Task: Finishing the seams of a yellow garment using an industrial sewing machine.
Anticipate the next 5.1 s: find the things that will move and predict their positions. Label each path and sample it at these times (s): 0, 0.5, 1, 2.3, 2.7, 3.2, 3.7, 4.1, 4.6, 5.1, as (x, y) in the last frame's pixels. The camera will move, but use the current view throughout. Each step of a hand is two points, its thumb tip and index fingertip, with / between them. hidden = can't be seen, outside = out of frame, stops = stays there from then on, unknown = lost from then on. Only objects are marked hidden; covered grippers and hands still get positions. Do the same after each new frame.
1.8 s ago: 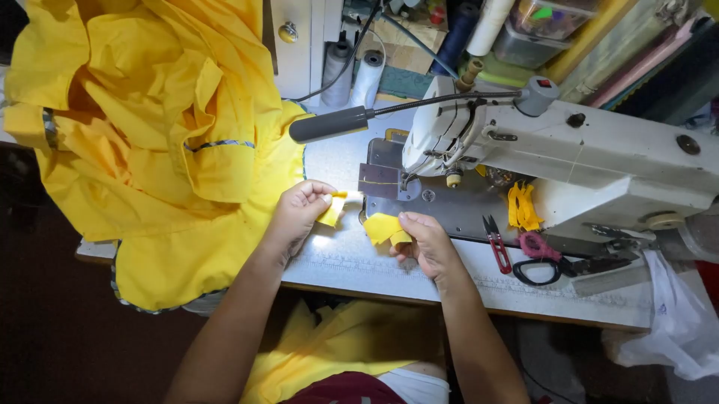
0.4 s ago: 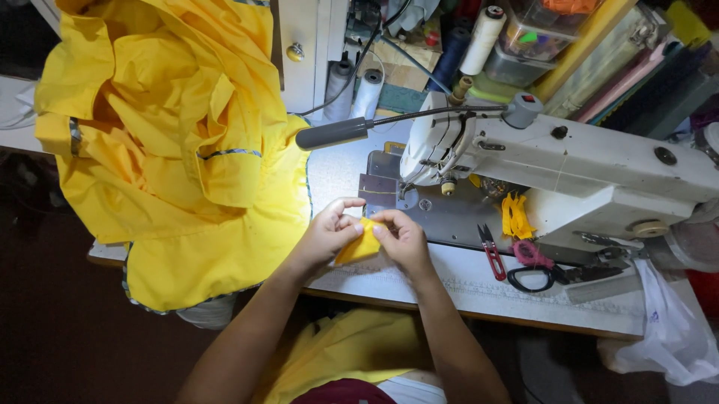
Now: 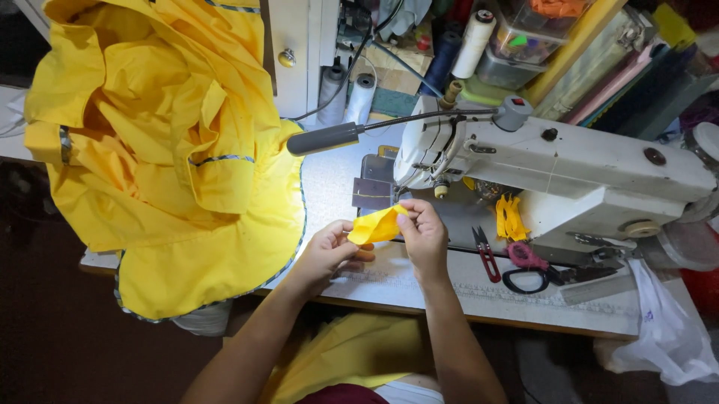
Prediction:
small yellow fabric scraps: (376, 226) (365, 246) (370, 253) (341, 133) (334, 138) stops
large plain yellow cloth: (348, 350) (348, 350) (348, 350) (348, 350) (348, 350) (320, 371) (341, 378) (327, 374) (328, 381) (323, 370)
left hand: (360, 245)/(365, 230) (369, 234)/(364, 219) (372, 250)/(371, 223) (330, 129)/(328, 114) (339, 269)/(340, 259) (253, 341)/(242, 328) (286, 343)/(275, 334) (232, 335)/(224, 332) (315, 362)/(302, 322) (275, 340)/(266, 345)
right hand: (402, 214)/(404, 203) (380, 255)/(373, 234) (385, 267)/(373, 252) (395, 242)/(398, 237) (413, 280)/(415, 276) (407, 372)/(386, 334) outside/(425, 369) outside (417, 397)/(417, 362) (419, 328)/(417, 329)

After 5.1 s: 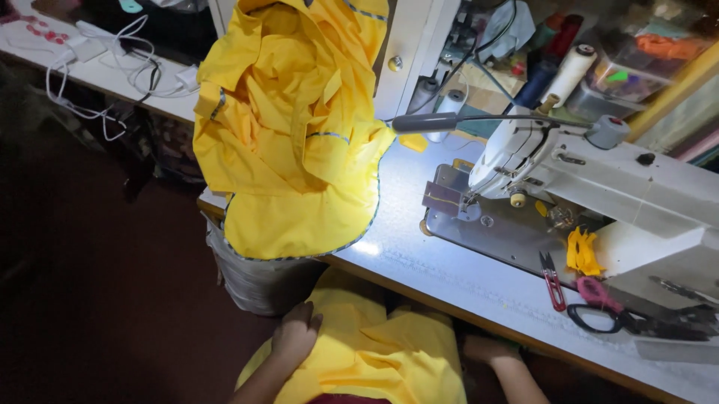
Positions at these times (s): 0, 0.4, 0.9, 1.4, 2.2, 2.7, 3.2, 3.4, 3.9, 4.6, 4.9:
yellow shirt with plaid trim: (292, 132) (292, 132) (298, 122) (234, 194) (292, 202) (307, 198) (302, 217) (309, 208) (309, 207) (314, 203) (315, 198)
large plain yellow cloth: (365, 348) (362, 368) stops
left hand: (320, 316)/(311, 319) (341, 273)/(340, 258) (329, 151)/(311, 132) (93, 248)/(47, 296) (163, 294)/(147, 268) (273, 174)/(259, 160) (155, 245)/(126, 229) (155, 254)/(139, 243) (187, 268)/(165, 252) (199, 276)/(172, 264) (215, 285)/(214, 292)
right hand: (460, 348)/(457, 350) (445, 334)/(442, 334) (416, 337)/(415, 334) (398, 339)/(385, 307) (496, 238)/(492, 240) (337, 269)/(333, 235) (448, 185)/(452, 185) (437, 207)/(437, 201) (363, 270)/(376, 271) (347, 244)/(335, 232) (366, 226)/(350, 216)

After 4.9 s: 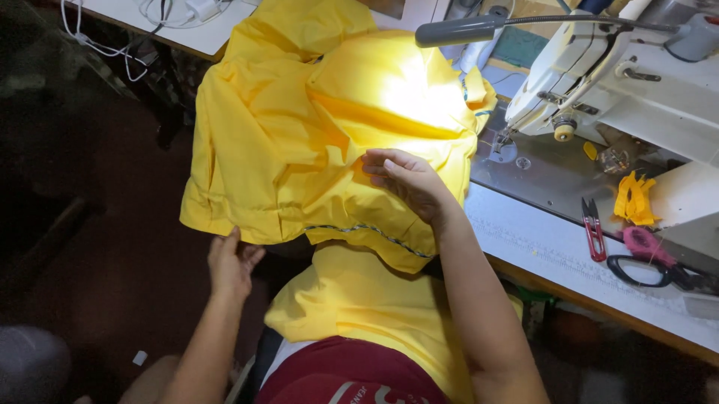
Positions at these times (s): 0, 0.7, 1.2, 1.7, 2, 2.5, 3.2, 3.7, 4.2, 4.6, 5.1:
yellow shirt with plaid trim: (331, 135) (333, 130) (336, 123) (339, 107) (341, 109) (338, 113) stops
narrow yellow fabric strip: hidden hidden hidden hidden hidden hidden (630, 185) (537, 194) (432, 204) (425, 195) (419, 200)
left hand: (235, 223)/(236, 230) (317, 214)/(313, 202) (339, 149)/(355, 126) (367, 149)/(365, 106) (365, 139)/(360, 123) (428, 216)/(436, 188) (420, 247)/(441, 208) (401, 208)/(407, 200) (427, 186)/(424, 168) (421, 177)/(424, 159) (418, 173)/(423, 173)
right hand: (384, 164)/(368, 153) (390, 201)/(388, 176) (419, 161)/(415, 135) (433, 198)/(439, 163) (440, 224)/(433, 197) (486, 217)/(483, 199) (624, 204)/(631, 195) (526, 212)/(536, 204) (435, 212)/(424, 213) (433, 221)/(437, 203) (421, 222)/(423, 211)

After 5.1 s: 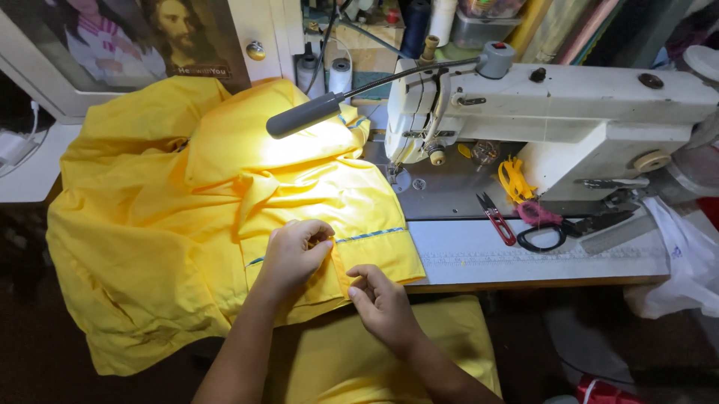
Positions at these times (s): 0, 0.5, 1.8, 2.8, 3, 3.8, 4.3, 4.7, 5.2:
left hand: (328, 244)/(332, 241) (329, 245)/(332, 236) (326, 246)/(332, 236) (329, 249)/(329, 247) (329, 250)/(330, 244) (328, 248)/(328, 246) (329, 251)/(327, 251) (330, 248)/(324, 251) (309, 244)/(317, 241)
right hand: (352, 290)/(349, 278) (349, 302)/(343, 294) (350, 296)/(342, 292) (348, 298)/(342, 295) (343, 302)/(342, 296) (337, 248)/(335, 244) (336, 241)/(338, 241) stops

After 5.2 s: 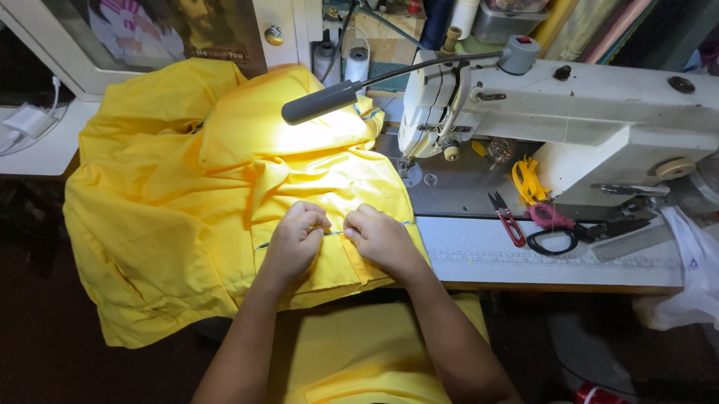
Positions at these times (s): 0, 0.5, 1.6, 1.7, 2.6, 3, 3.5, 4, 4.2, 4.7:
narrow yellow fabric strip: (354, 258) (348, 258) (345, 263) (342, 263) (338, 261) (338, 261) stops
left hand: (319, 231)/(327, 229) (336, 232)/(332, 233) (336, 255)/(341, 238) (339, 259)/(343, 242) (338, 284)/(338, 249) (340, 277)/(340, 250) (340, 273)/(340, 250) (341, 276)/(341, 255) stops
right hand: (346, 231)/(347, 232) (345, 235)/(350, 237) (351, 258)/(345, 251) (351, 273)/(344, 265) (347, 278)/(345, 273) (346, 271)/(345, 271) (343, 275)/(348, 277) (350, 284)/(350, 277) stops

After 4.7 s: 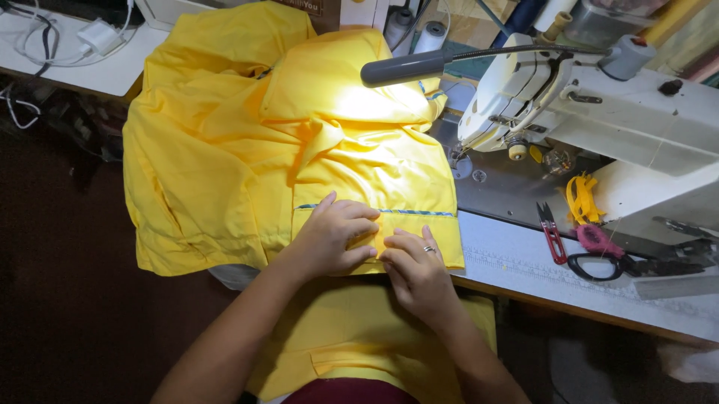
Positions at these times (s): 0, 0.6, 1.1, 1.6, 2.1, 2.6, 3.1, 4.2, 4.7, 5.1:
narrow yellow fabric strip: (379, 238) (389, 217) (382, 219) (378, 220) (378, 218) (391, 217) (388, 223) stops
left hand: (375, 253)/(373, 236) (380, 226)/(391, 208) (371, 221)/(382, 201) (349, 198)/(363, 191) (297, 192)/(306, 180) (390, 227)/(399, 195) (382, 238)/(391, 201) stops
right hand: (382, 263)/(383, 260) (405, 240)/(396, 238) (389, 228)/(389, 205) (393, 234)/(391, 205) (392, 236)/(392, 206) (391, 237)/(391, 208) stops

